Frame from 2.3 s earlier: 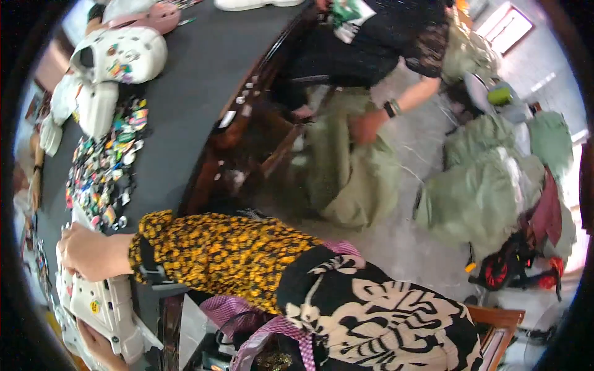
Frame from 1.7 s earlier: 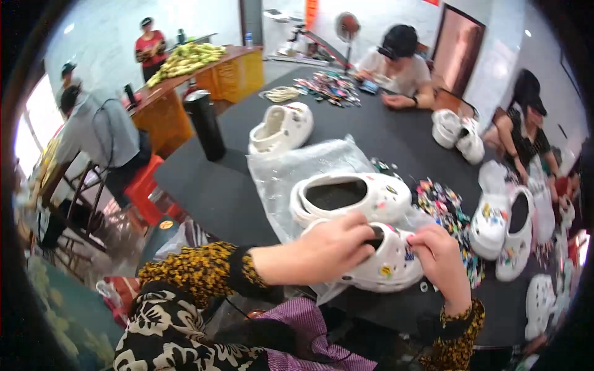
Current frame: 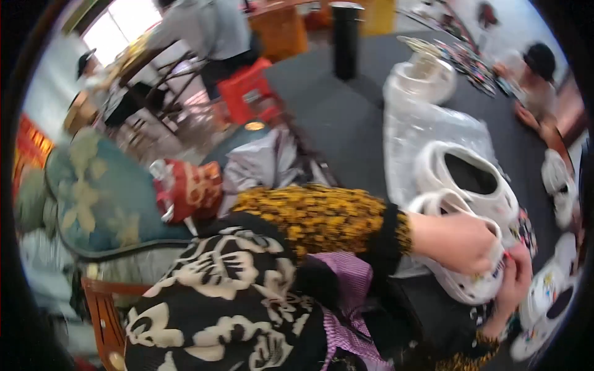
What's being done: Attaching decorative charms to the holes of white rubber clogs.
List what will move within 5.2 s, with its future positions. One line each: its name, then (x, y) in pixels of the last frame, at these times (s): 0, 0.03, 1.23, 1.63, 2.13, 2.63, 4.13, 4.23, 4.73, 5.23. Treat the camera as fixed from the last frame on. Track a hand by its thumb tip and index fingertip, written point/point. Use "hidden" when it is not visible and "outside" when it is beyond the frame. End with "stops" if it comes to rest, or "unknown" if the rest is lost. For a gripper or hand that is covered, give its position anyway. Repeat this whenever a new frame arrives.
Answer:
white clog with yellow and flag charms: (457, 255) (458, 252) (446, 240) (450, 236) (453, 248) (454, 249) stops
small red charm: (506, 254) (508, 254) hidden hidden hidden (499, 251) (495, 257) (494, 257) (491, 257) (499, 259)
left hand: (478, 261)/(464, 249) (482, 263)/(469, 251) (482, 266)/(476, 246) (475, 253)/(464, 237) (476, 264)/(464, 246) (464, 262)/(465, 246) (461, 265)/(457, 249) (461, 266)/(458, 251) (458, 267)/(455, 254) (464, 261)/(455, 247)
right hand: (507, 258)/(508, 254) (511, 260)/(511, 257) (502, 252)/(501, 246) (500, 249)/(502, 241) (505, 253)/(505, 250) (498, 255)/(499, 249) (486, 276)/(485, 261) (484, 277)/(484, 261) (478, 276)/(478, 262) (495, 264)/(497, 257)

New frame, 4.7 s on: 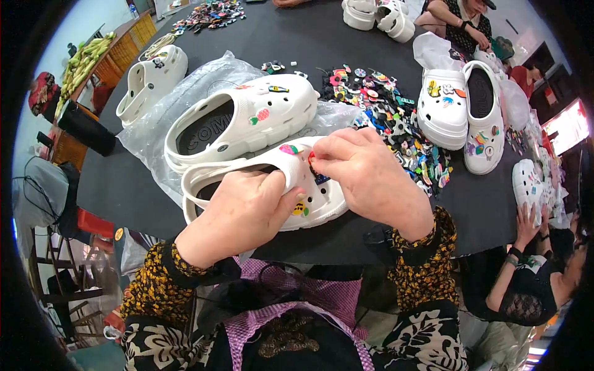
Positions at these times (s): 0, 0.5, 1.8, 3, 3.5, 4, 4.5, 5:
white clog with yellow and flag charms: (274, 188) (278, 185) (275, 186) (279, 192) (277, 178) (248, 178) (252, 175) (255, 175)
small red charm: (312, 157) (323, 148) (315, 156) (289, 150) stops
left hand: (296, 195)/(278, 189) (293, 186)/(271, 184) (294, 192)/(277, 185) (263, 173)/(242, 161) (235, 159)/(239, 138) (193, 143)/(217, 130) (198, 139)/(212, 111) (218, 137)/(217, 115)
right hand: (336, 175)/(319, 165) (338, 150)/(333, 142) (342, 177)/(330, 178) (421, 190)/(409, 187) (440, 166)/(433, 159) (452, 162)/(444, 154) (400, 173)/(398, 166) (382, 183)/(383, 175)

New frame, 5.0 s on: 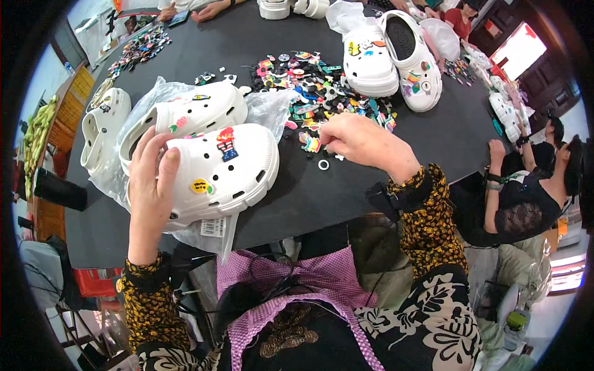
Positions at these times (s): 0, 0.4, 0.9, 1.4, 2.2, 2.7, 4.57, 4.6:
white clog with yellow and flag charms: (212, 174) (211, 176) (211, 180) (208, 178) (213, 176) (212, 175) (204, 198) (204, 198)
small dark-edged cartoon charm: hidden (331, 143) (331, 112) (328, 115) hidden hidden (230, 99) (229, 99)
left hand: (170, 151)/(165, 134) (179, 153)/(171, 139) (179, 166)/(171, 147) (181, 165)/(171, 146) (172, 162)/(167, 144) (182, 165)/(173, 144) (202, 181)/(190, 156) (203, 182)/(190, 157)
right hand: (330, 147)/(328, 140) (338, 147)/(333, 138) (337, 109)/(328, 103) (337, 98)/(325, 100) (315, 120)/(303, 103) (269, 80)/(254, 66) (234, 99)/(235, 95) (234, 99)/(234, 95)

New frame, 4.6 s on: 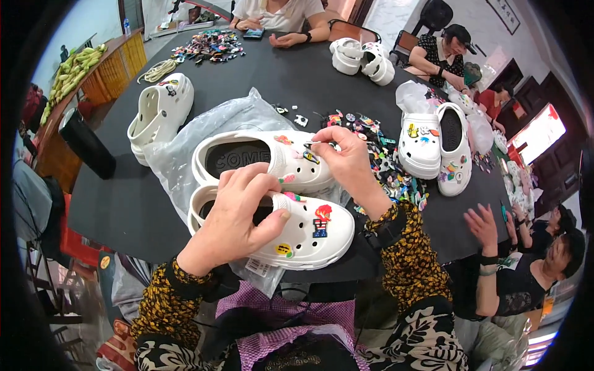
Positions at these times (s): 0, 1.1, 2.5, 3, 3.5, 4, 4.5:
small dark-edged cartoon charm: (310, 145) (312, 152) (303, 156) (300, 156) (299, 156) (310, 146) hidden
right hand: (314, 146)/(315, 142) (320, 155)/(318, 149) (317, 162)/(307, 163) (312, 165)/(306, 165) (310, 161)/(303, 163) (323, 150)/(315, 145) (319, 162)/(310, 161)

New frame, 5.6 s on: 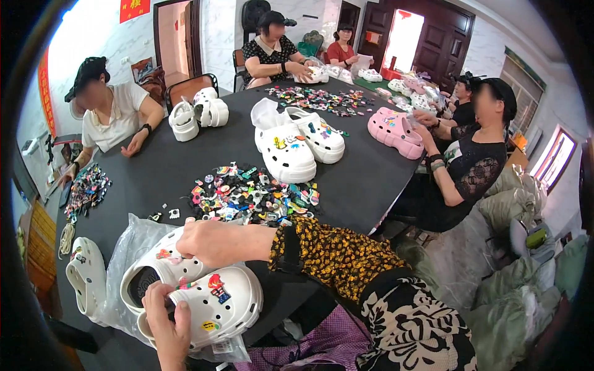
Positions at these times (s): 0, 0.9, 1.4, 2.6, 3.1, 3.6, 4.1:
white clog with yellow and flag charms: (206, 308) (208, 305) (211, 311) (199, 315) (219, 274) (286, 233) (253, 355)
white clog with pineapple charm: (165, 267) (165, 267) (155, 268) (163, 266) (184, 206) (275, 181) (227, 319)
left hand: (179, 304)/(167, 291) (175, 298)/(166, 285) (155, 300)/(137, 280) (158, 350)/(142, 342) (153, 351)/(142, 341) outside unknown
right hand: (196, 254)/(194, 254) (195, 253)/(191, 254) (185, 275)/(168, 268) (203, 312)/(186, 289) (234, 265)/(227, 230) (322, 185)/(317, 175) (288, 258)/(280, 253)

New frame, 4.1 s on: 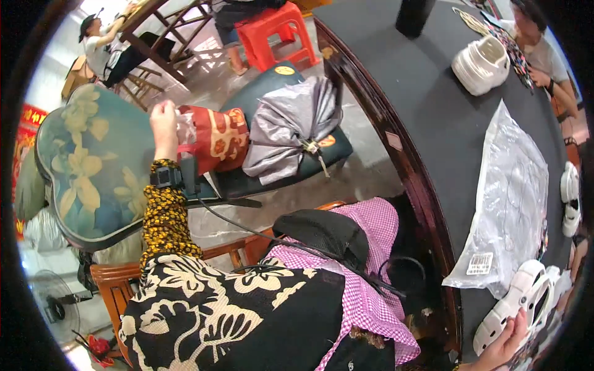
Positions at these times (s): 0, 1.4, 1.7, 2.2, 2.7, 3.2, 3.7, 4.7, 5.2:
white clog with yellow and flag charms: (508, 308) (484, 333) (485, 329) (462, 320) (462, 320) (462, 320) hidden hidden hidden
white clog with pineapple charm: (543, 301) (519, 336) (519, 334) (493, 329) (493, 329) hidden hidden hidden hidden
red patterned tote bag: (212, 139) (215, 142) (211, 140) (222, 138) (223, 139) (211, 148) (225, 144) (239, 142) (233, 140)
white plastic bag with red print: hidden (183, 131) (183, 131) (183, 131) (183, 131) (219, 122) (241, 138) (253, 149) (253, 149)
left hand: (168, 102)/(172, 102) (237, 172)/(235, 170) (211, 157)/(212, 151) (223, 142)/(207, 141) (222, 145)/(219, 148) (243, 156)/(247, 150) (234, 162)/(234, 163) (238, 156)/(241, 158) (232, 134)/(235, 128)
right hand: (514, 319)/(519, 313) (524, 300)/(527, 291) (525, 297)/(527, 288) (523, 274)/(524, 263) (325, 188)/(320, 165) (256, 164)/(228, 139) (260, 149)/(254, 145) (285, 147)/(282, 144) (290, 144)/(289, 142)

